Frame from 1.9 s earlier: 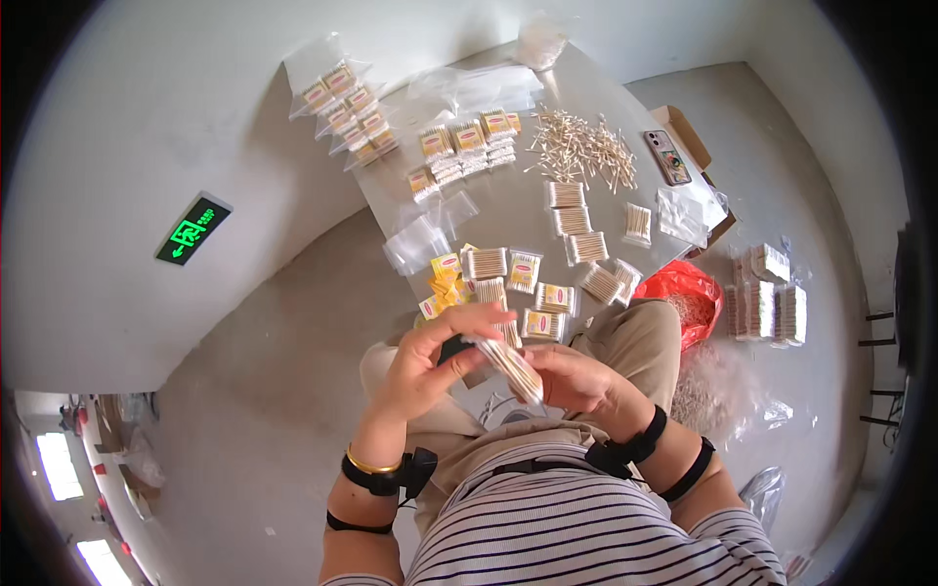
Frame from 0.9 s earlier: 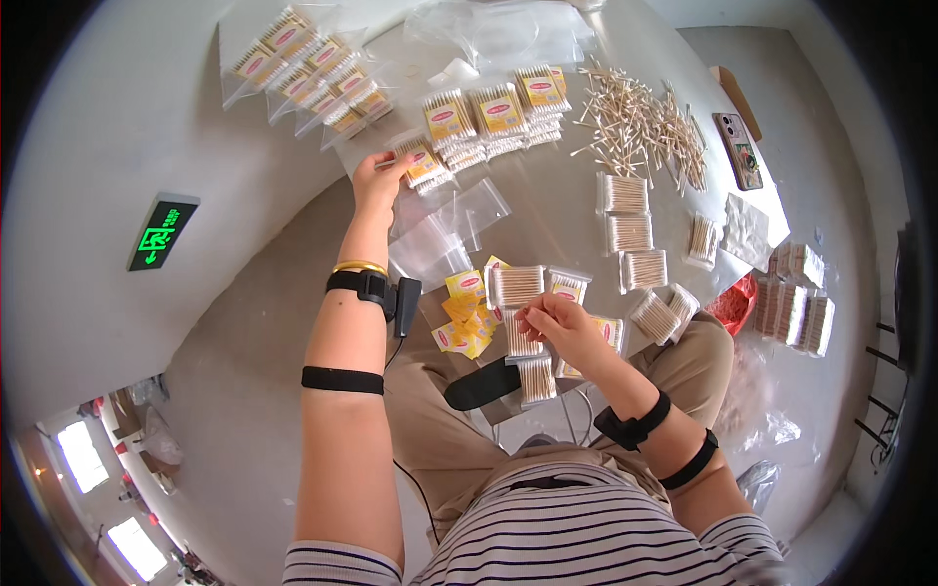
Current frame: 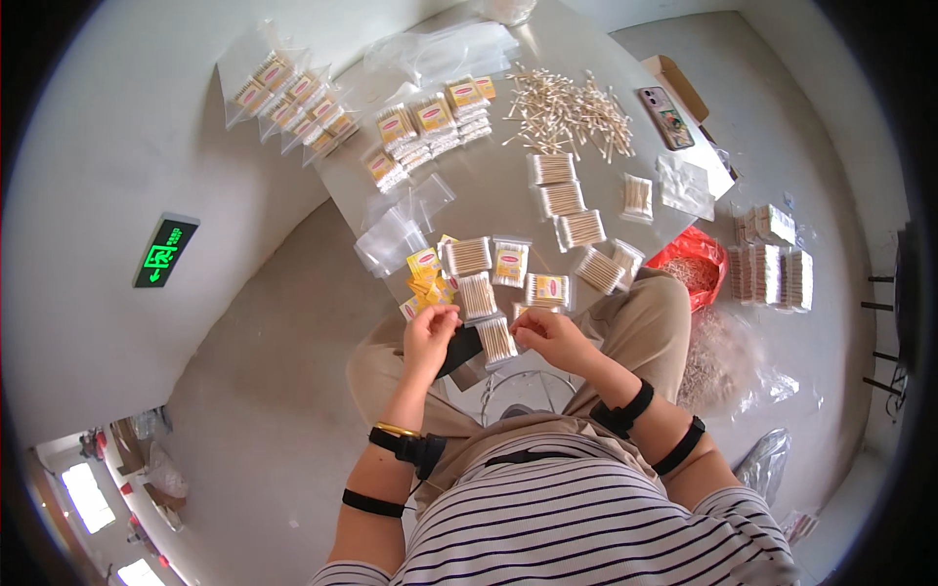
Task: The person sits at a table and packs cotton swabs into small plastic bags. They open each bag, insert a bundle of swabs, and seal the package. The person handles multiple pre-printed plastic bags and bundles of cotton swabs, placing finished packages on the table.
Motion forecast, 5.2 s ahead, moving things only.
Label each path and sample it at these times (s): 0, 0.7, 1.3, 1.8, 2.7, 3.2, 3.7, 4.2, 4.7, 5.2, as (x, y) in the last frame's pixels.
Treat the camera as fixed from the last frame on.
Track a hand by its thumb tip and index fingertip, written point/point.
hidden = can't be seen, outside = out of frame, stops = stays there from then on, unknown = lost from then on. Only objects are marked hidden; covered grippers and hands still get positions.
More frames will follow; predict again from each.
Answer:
labeled bag of cotton swabs: (467, 256) (470, 248) (497, 263) (533, 318) (463, 290) (519, 369) (566, 452) (597, 453) (585, 485) (590, 559)
clear bag of cotton swabs: (476, 296) (476, 296) (476, 296) (475, 303) (472, 315) (510, 396) (537, 468) (481, 288) (494, 303) (494, 303)
left hand: (452, 311)/(453, 307) (464, 255)/(470, 230) (483, 271)/(489, 252) (516, 326)/(523, 307) (468, 298)/(464, 297) (504, 393)/(510, 375) (537, 449)/(535, 435) (477, 280)/(464, 265) (576, 473)/(572, 466) (575, 544)/(571, 539)
right hand: (515, 333)/(514, 332) (549, 367)/(547, 363) (544, 356)/(541, 353) (551, 366)/(548, 361) (488, 300)/(480, 283) (549, 380)/(539, 345) (575, 465)/(575, 443) (602, 465)/(594, 421) (589, 476)/(585, 445) (602, 544)/(603, 539)

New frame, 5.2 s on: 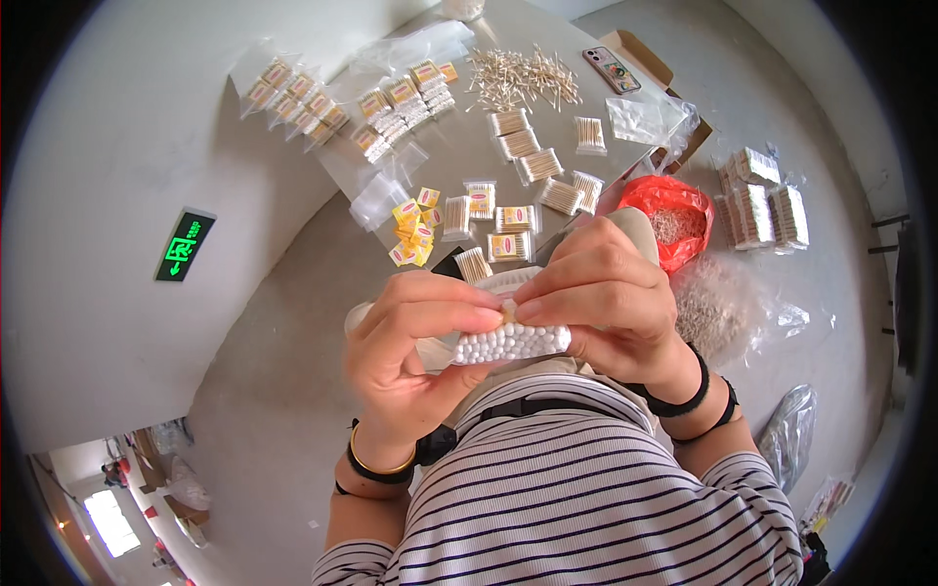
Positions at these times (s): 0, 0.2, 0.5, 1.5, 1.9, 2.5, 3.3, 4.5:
labeled bag of cotton swabs: (510, 328) (510, 341) (495, 350) (500, 350) (497, 354) (480, 347) (462, 342) (456, 272)
left hand: (513, 352)/(492, 316) (515, 356)/(497, 323) (507, 359)/(484, 326) (500, 361)/(483, 324) (519, 364)/(488, 328) (502, 352)/(482, 318) (492, 340)/(469, 308) (451, 291)/(384, 221)
right hand: (541, 345)/(525, 310) (536, 364)/(526, 314) (520, 371)/(514, 325) (531, 368)/(527, 323) (523, 367)/(514, 312) (520, 366)/(512, 315) (523, 336)/(503, 318) (489, 257)/(501, 232)

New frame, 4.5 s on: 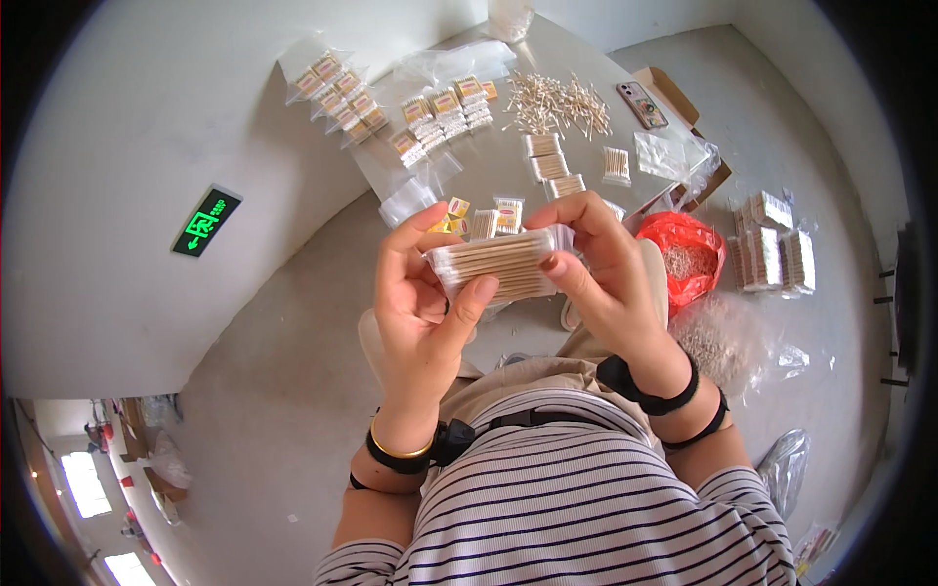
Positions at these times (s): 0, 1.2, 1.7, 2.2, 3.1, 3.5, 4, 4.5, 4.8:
labeled bag of cotton swabs: (498, 265) (477, 252) (482, 263) (470, 302) (481, 315) (480, 338) (489, 365) (487, 391) (480, 393)
left hand: (492, 281)/(436, 211) (435, 236)/(463, 236) (465, 261)/(468, 242) (461, 316)/(450, 277) (469, 302)/(454, 255) (472, 322)/(465, 271) (512, 364)/(480, 290) (499, 387)/(477, 298) (489, 385)/(469, 299)
right hand: (531, 254)/(541, 235) (522, 208)/(528, 230) (554, 206)/(545, 255) (552, 269)/(543, 311) (501, 256)/(513, 252) (532, 317)/(519, 275) (537, 341)/(532, 304) (540, 377)/(531, 337) (531, 389)/(522, 340)

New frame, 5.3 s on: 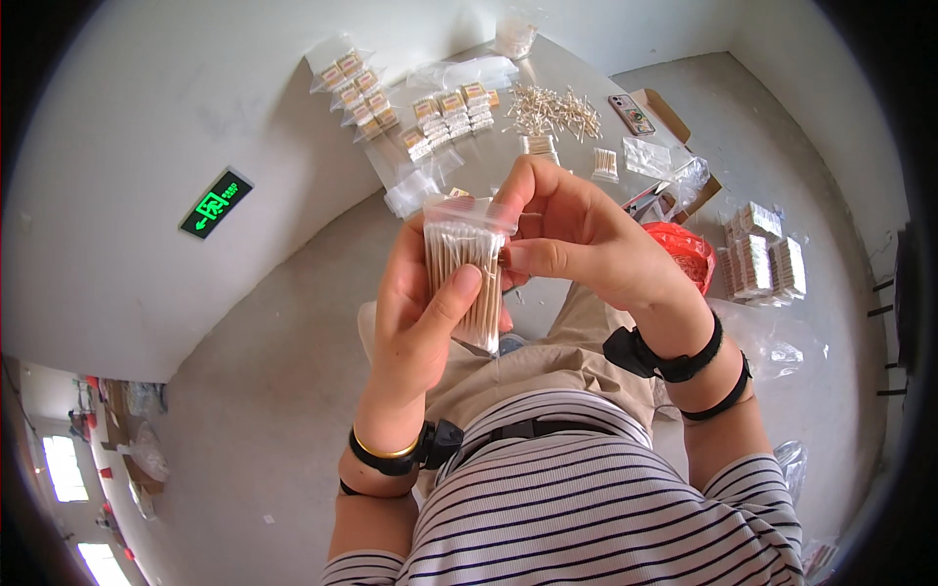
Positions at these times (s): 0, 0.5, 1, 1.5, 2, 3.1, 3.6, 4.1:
labeled bag of cotton swabs: (465, 278) (473, 274) (502, 267) (504, 250) (510, 257) (487, 252) (478, 262) (480, 261)
left hand: (469, 264)/(461, 200) (509, 295)/(461, 200) (507, 285)/(471, 216) (489, 316)/(460, 210) (489, 295)/(451, 196) (500, 262)/(475, 230) (496, 269)/(472, 245) (494, 268)/(473, 250)
right hand: (511, 257)/(503, 226) (524, 276)/(522, 236) (533, 233)/(545, 226) (561, 215)/(569, 214) (547, 197)/(558, 203) (548, 223)/(552, 215) (538, 239)/(534, 219) (534, 233)/(534, 220)

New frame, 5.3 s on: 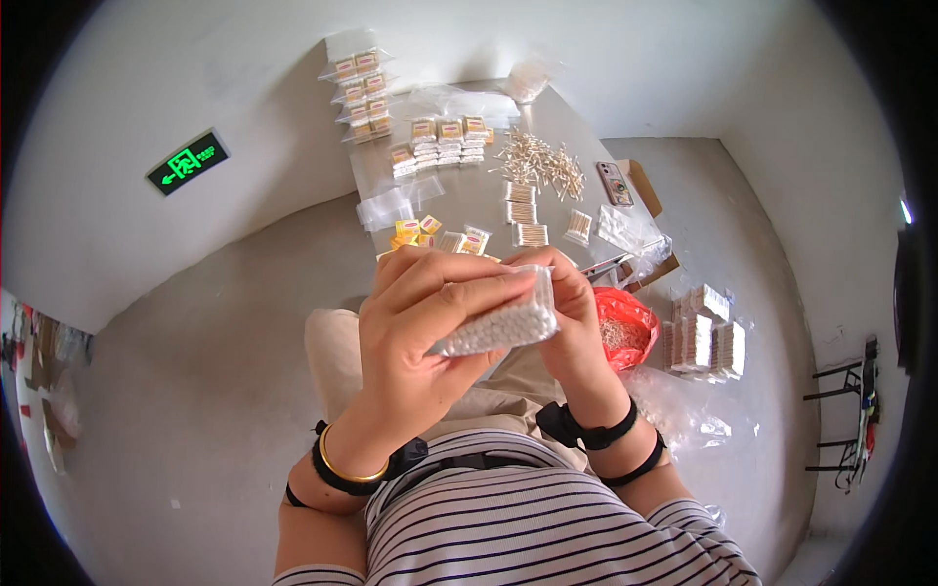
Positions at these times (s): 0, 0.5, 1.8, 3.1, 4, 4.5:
labeled bag of cotton swabs: (498, 319) (512, 344) (539, 237) (529, 348) (515, 353) (503, 297)
left hand: (507, 327)/(525, 276) (525, 355)/(545, 309) (543, 237)/(513, 237) (534, 386)/(516, 339) (497, 389)/(495, 341) (473, 307)/(468, 210)
right hand: (520, 291)/(513, 272) (502, 308)/(486, 294) (617, 223)/(577, 234) (489, 272)/(462, 288) (473, 290)/(445, 307) (468, 313)/(506, 344)

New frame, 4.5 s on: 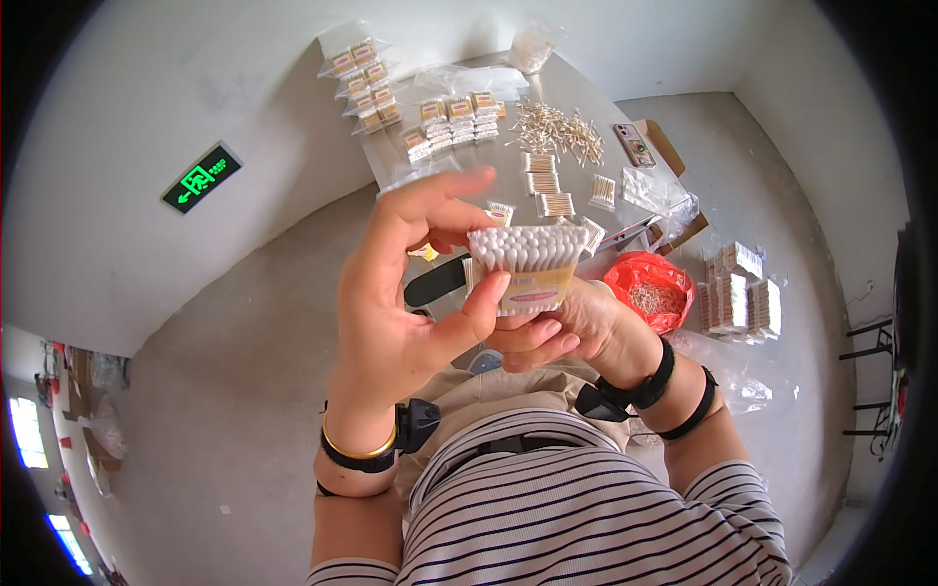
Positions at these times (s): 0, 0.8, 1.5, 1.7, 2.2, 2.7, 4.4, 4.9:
labeled bag of cotton swabs: (528, 270) (528, 257) (533, 262) (533, 261) (536, 271) (523, 260) (543, 281) (543, 246)
left hand: (497, 283)/(478, 183) (499, 263)/(465, 161) (504, 260)/(481, 169) (501, 251)/(499, 188) (496, 271)/(500, 228) (512, 286)/(482, 247) (504, 268)/(465, 246) (522, 300)/(490, 260)
right hand: (495, 289)/(537, 319) (505, 286)/(553, 326) (503, 289)/(553, 328) (504, 291)/(554, 327) (506, 291)/(538, 330) (554, 296)/(541, 261) (535, 252)/(520, 222) (555, 217)/(544, 188)

